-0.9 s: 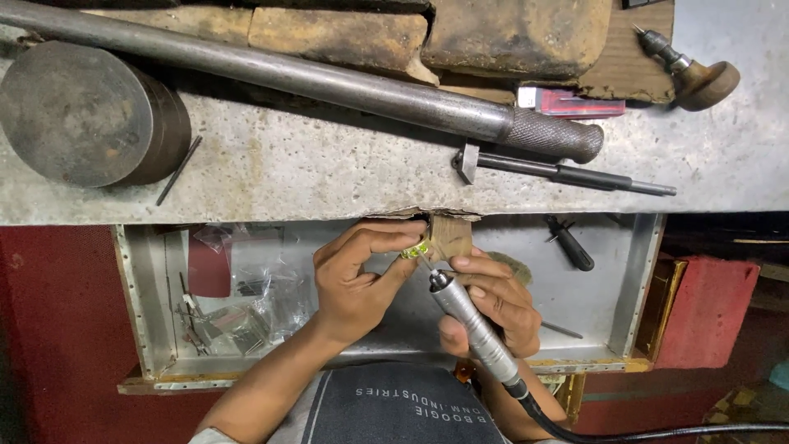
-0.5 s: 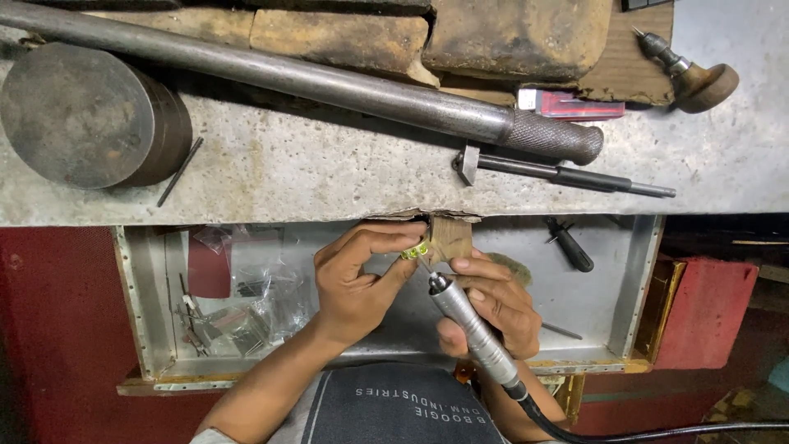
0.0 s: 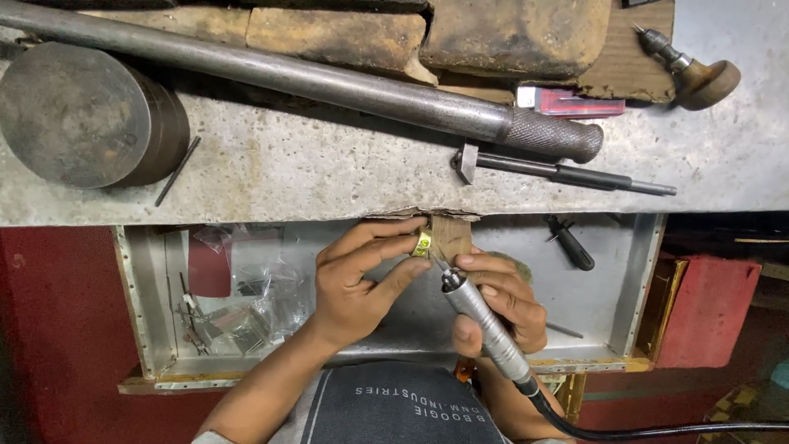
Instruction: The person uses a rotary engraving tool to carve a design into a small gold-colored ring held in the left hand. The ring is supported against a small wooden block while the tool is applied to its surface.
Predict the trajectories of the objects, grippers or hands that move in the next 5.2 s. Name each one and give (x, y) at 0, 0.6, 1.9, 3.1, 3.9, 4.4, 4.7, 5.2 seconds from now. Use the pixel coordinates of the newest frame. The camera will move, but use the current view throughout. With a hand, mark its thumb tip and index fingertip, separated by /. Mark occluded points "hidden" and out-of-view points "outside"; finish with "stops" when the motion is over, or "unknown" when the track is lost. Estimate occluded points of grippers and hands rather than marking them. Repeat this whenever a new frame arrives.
left hand: (429, 260)/(421, 233) (408, 249)/(427, 232) (425, 262)/(421, 236) (417, 274)/(413, 251) (423, 265)/(420, 246) (419, 264)/(425, 242) (412, 263)/(426, 243) (409, 261)/(426, 241)
right hand: (459, 323)/(483, 293) (453, 318)/(477, 288) (462, 323)/(481, 289) (478, 325)/(500, 294) (467, 324)/(486, 293) stops

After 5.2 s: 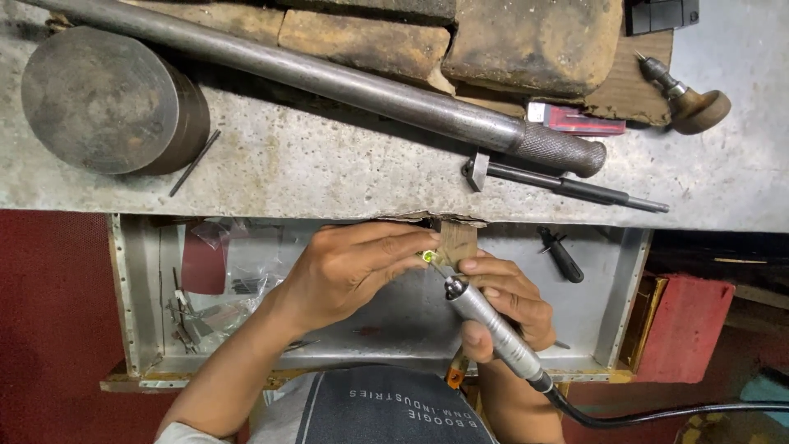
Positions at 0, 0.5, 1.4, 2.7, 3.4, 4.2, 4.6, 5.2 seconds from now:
left hand: (415, 261)/(433, 241) (407, 255)/(430, 235) (432, 275)/(431, 235) (432, 275)/(430, 232) (432, 274)/(431, 233) (429, 268)/(422, 245) (427, 261)/(425, 241) (424, 259)/(425, 240)

